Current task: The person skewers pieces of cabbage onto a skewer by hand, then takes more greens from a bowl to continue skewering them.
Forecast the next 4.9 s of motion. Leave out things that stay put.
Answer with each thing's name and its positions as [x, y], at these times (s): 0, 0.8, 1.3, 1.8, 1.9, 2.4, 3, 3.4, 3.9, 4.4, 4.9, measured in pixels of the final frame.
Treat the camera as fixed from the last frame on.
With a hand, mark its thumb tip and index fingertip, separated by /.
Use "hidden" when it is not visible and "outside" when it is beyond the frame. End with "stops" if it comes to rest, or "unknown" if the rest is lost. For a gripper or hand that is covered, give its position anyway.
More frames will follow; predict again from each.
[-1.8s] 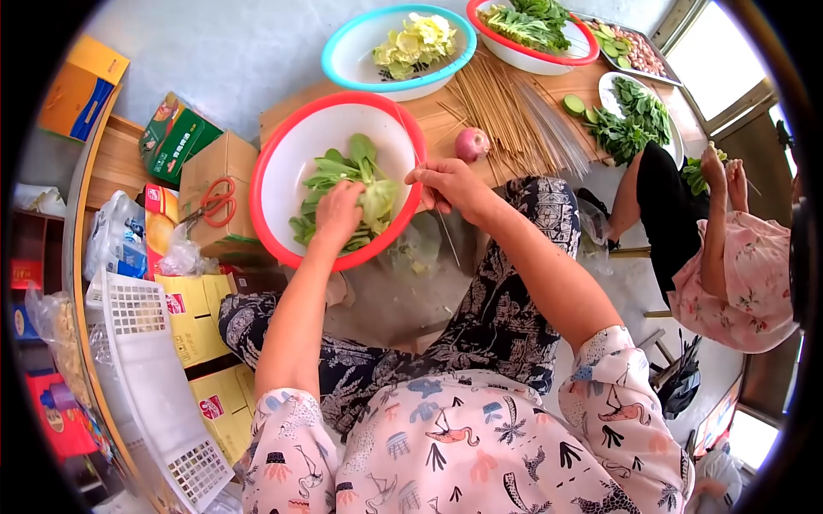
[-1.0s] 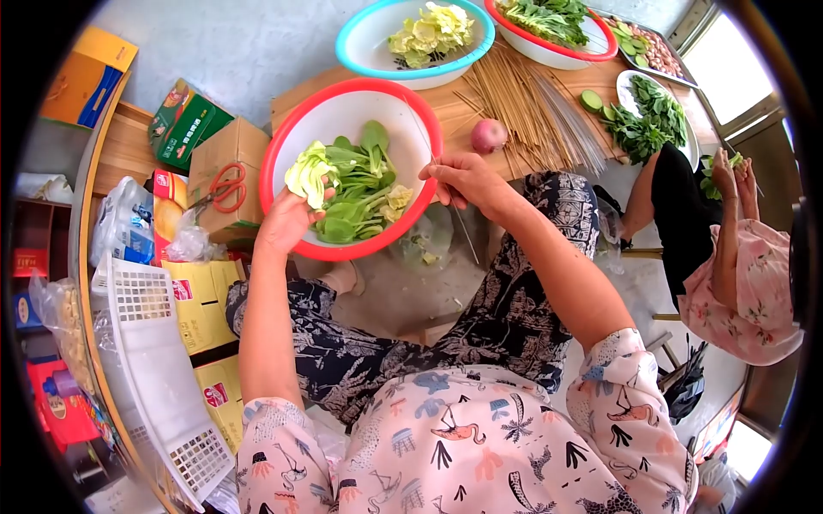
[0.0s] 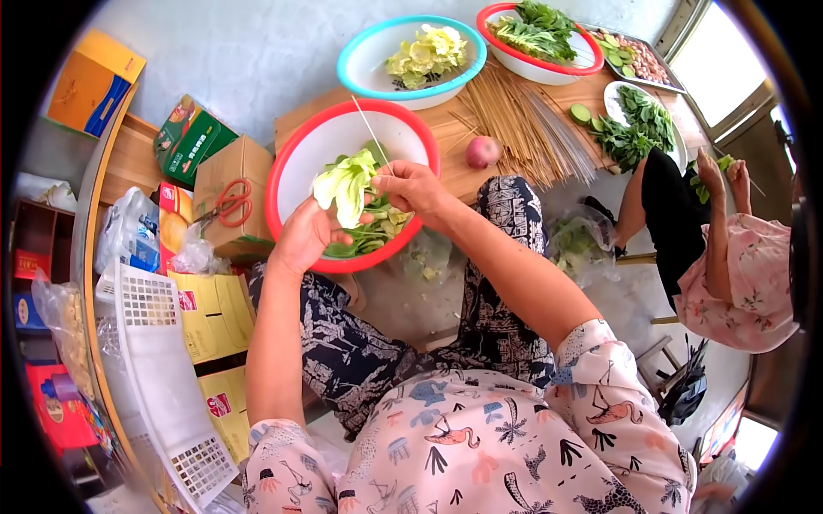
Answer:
thin metal skewer: [383, 155] [387, 182] [378, 187] [430, 133] [427, 135] [391, 155] [371, 181] [400, 257] stops
long pale cabbage leaf: [348, 181] [372, 236] [377, 216] [408, 162] [402, 163] [372, 185] [336, 192] [303, 199] [303, 197] [307, 196] [312, 198]
pale inner cabbage piece: [339, 190] [359, 234] [344, 223] [318, 217] [326, 218] [375, 225] stops
left hand: [328, 189]/[353, 179] [352, 226]/[355, 212] [346, 213]/[340, 200] [309, 208]/[305, 202] [321, 209]/[317, 202] [357, 204]/[359, 194] [341, 197]/[338, 185] [307, 205]/[300, 194] [307, 203]/[302, 192] [311, 202]/[306, 190] [314, 205]/[311, 191]
right hand: [373, 180]/[378, 182] [372, 187]/[377, 189] [369, 201]/[374, 201] [414, 145]/[419, 148] [413, 147]/[418, 149] [385, 177]/[391, 179] [369, 197]/[373, 203] [386, 248]/[377, 256] stops

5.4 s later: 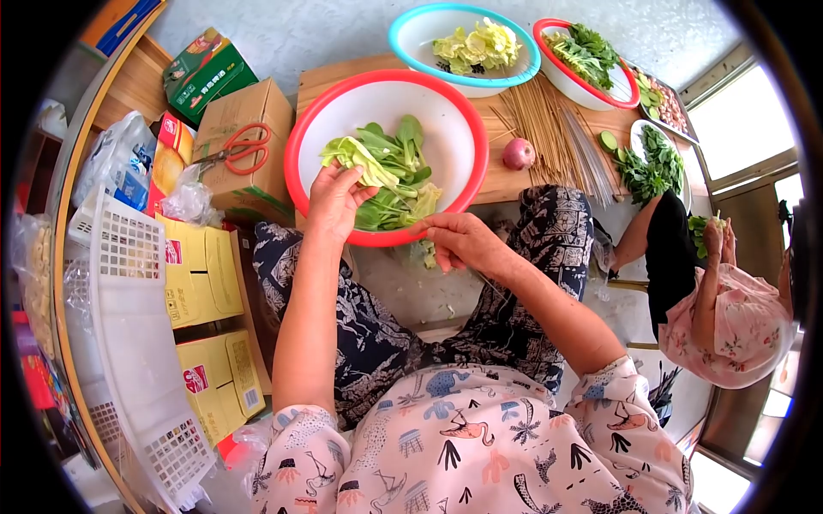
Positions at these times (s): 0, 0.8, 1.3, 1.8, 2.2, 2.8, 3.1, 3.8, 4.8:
thin metal skewer: [438, 236] [432, 223] stops
long pale cabbage leaf: [359, 161] [373, 168] [371, 171] [376, 171] [377, 170] [377, 170] [379, 175] [389, 185] [390, 190]
left hand: [360, 167]/[358, 151] [373, 172]/[371, 161] [365, 169]/[358, 155] [374, 170]/[368, 156] [364, 165]/[368, 166] [363, 166]/[367, 168] [368, 170]/[372, 173] [356, 159]/[364, 160] [363, 171]/[367, 168]

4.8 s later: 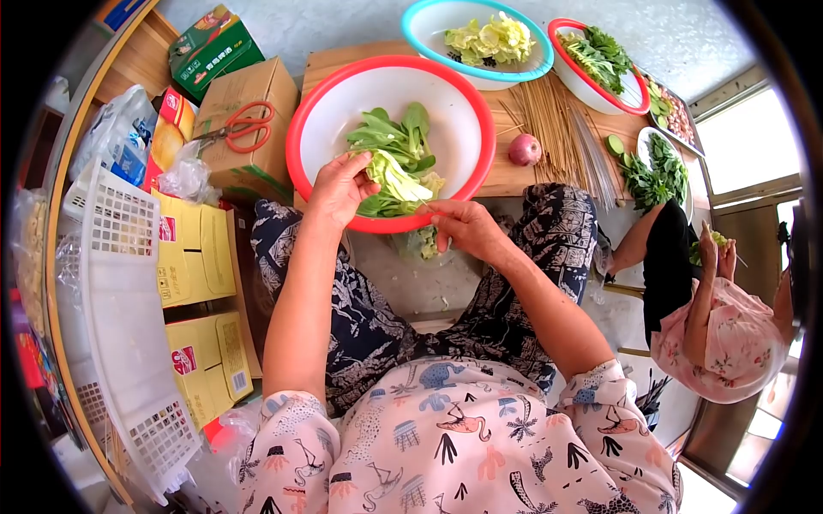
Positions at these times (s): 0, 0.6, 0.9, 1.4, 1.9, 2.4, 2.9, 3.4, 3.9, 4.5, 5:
thin metal skewer: [433, 211] [433, 210] [432, 209] [432, 210] [430, 208] [431, 211] [434, 212] [481, 195] [497, 184] stops
long pale cabbage leaf: [393, 176] [393, 176] [393, 174] [393, 176] [394, 176] [395, 170] [399, 174] [455, 128] [477, 122] stops
left hand: [367, 155]/[371, 152] [366, 152]/[362, 147] [371, 153]/[372, 147] [377, 158]/[374, 145] [382, 162]/[381, 149] [388, 155]/[375, 134] [395, 162]/[382, 139] [367, 149]/[369, 146] [427, 190]/[419, 186] [425, 203]/[419, 191] [418, 194]/[415, 187]
right hand: [433, 221]/[421, 214] [431, 218]/[419, 213] [432, 218]/[418, 213] [431, 220]/[418, 214] [429, 217]/[419, 216] [430, 216]/[421, 219] [430, 212]/[422, 216] [480, 182]/[465, 188] [499, 181]/[482, 184] stops

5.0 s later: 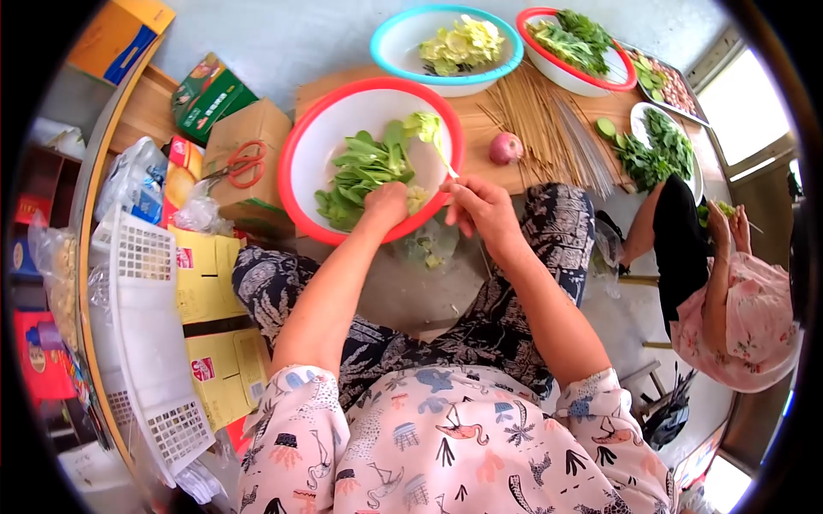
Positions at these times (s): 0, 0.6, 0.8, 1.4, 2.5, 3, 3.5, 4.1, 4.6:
thin metal skewer: [459, 190] [449, 201] [439, 224] [375, 216] [411, 271] [411, 272] [408, 276] stops
long pale cabbage leaf: [428, 135] [412, 159] [394, 185] [337, 149] [360, 235] [359, 235] [354, 236] [355, 232] [363, 237]
pale inner cabbage piece: [408, 199] [349, 170] [324, 184] [333, 230] [301, 191] [298, 190] [295, 188] [308, 188] [313, 197]
left hand: [401, 207]/[399, 201] [343, 168]/[342, 167] [318, 178]/[316, 177] [342, 232]/[342, 225] [301, 198]/[304, 191] [301, 196]/[304, 187] [299, 197]/[301, 184] [312, 200]/[315, 189] [300, 196]/[316, 184]
right hand: [455, 186]/[443, 192] [446, 201]/[434, 204] [439, 227]/[426, 231] [364, 213]/[363, 210] [414, 277]/[399, 278] [414, 278]/[396, 279] [411, 281]/[396, 284] [411, 278]/[392, 282] [410, 280]/[393, 278]

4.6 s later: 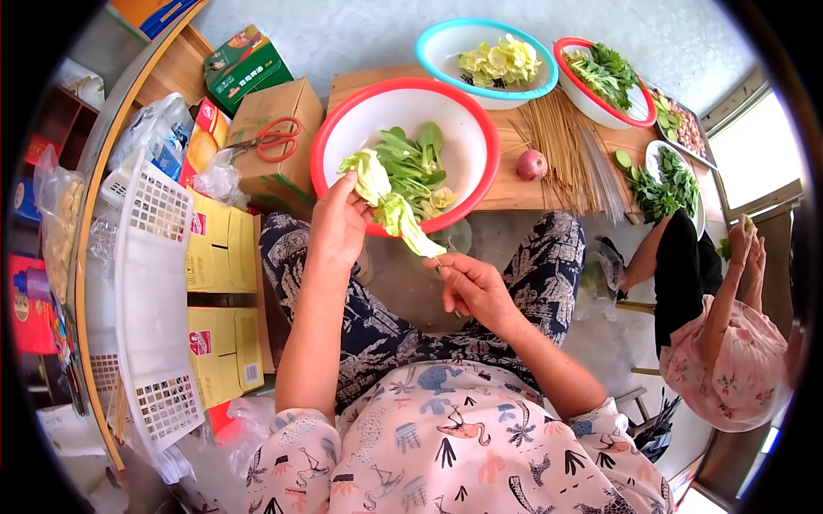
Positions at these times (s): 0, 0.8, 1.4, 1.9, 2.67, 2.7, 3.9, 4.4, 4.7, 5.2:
thin metal skewer: [438, 263] [435, 264] [431, 263] [430, 266] [433, 258] [433, 257] [441, 256] [438, 250] stops
pale inner cabbage piece: [366, 175] [373, 180] [368, 178] [371, 177] [375, 178] [375, 177] [382, 182] [379, 178] [377, 174] [386, 171]
left hand: [349, 173]/[363, 166] [362, 178]/[374, 170] [360, 174]/[364, 165] [368, 177]/[368, 168] [367, 177]/[372, 169] [366, 177]/[371, 168] [361, 172]/[369, 169] [359, 169]/[366, 168] [356, 166]/[366, 162] [391, 180]/[389, 170]
right hand: [446, 271]/[428, 268] [441, 270]/[426, 271] [438, 267]/[420, 268] [437, 272]/[418, 269] [440, 261]/[424, 268] [440, 262]/[425, 269] [450, 264]/[434, 271] [460, 275]/[447, 275] [455, 266]/[443, 267] [455, 263]/[443, 264]

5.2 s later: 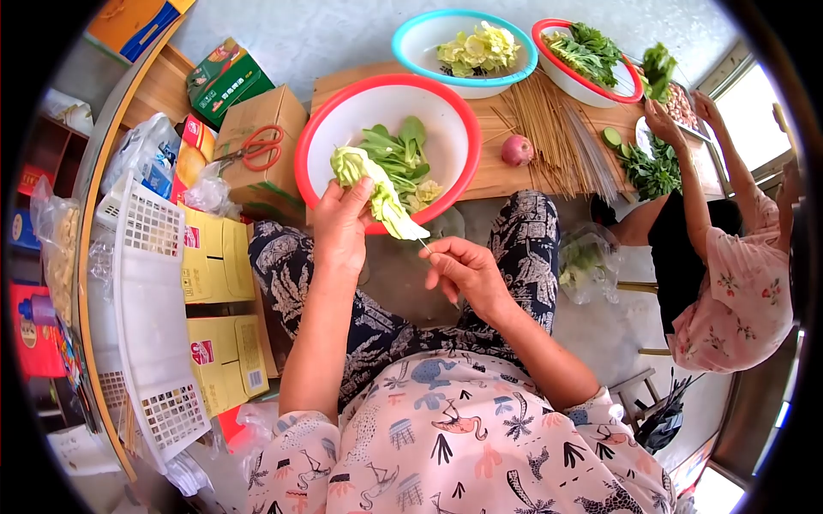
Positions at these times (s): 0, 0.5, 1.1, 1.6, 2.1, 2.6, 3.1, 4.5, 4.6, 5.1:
thin metal skewer: [419, 239] [412, 236] [404, 233] [459, 131] [487, 45] [482, 50] [479, 46] hidden hidden hidden
long pale cabbage leaf: [395, 212] [405, 211] [385, 206] [438, 104] [484, 35] [480, 46] stops
pale inner cabbage piece: [358, 170] [367, 168] [346, 168] [404, 65] [472, 18] [472, 37] stops
left hand: [364, 178]/[364, 168] [391, 199]/[381, 183] [370, 197]/[359, 185] [312, 183]/[313, 174] [328, 185]/[328, 178] [335, 181]/[335, 174] [341, 182]/[340, 175] [368, 194]/[369, 189] stops

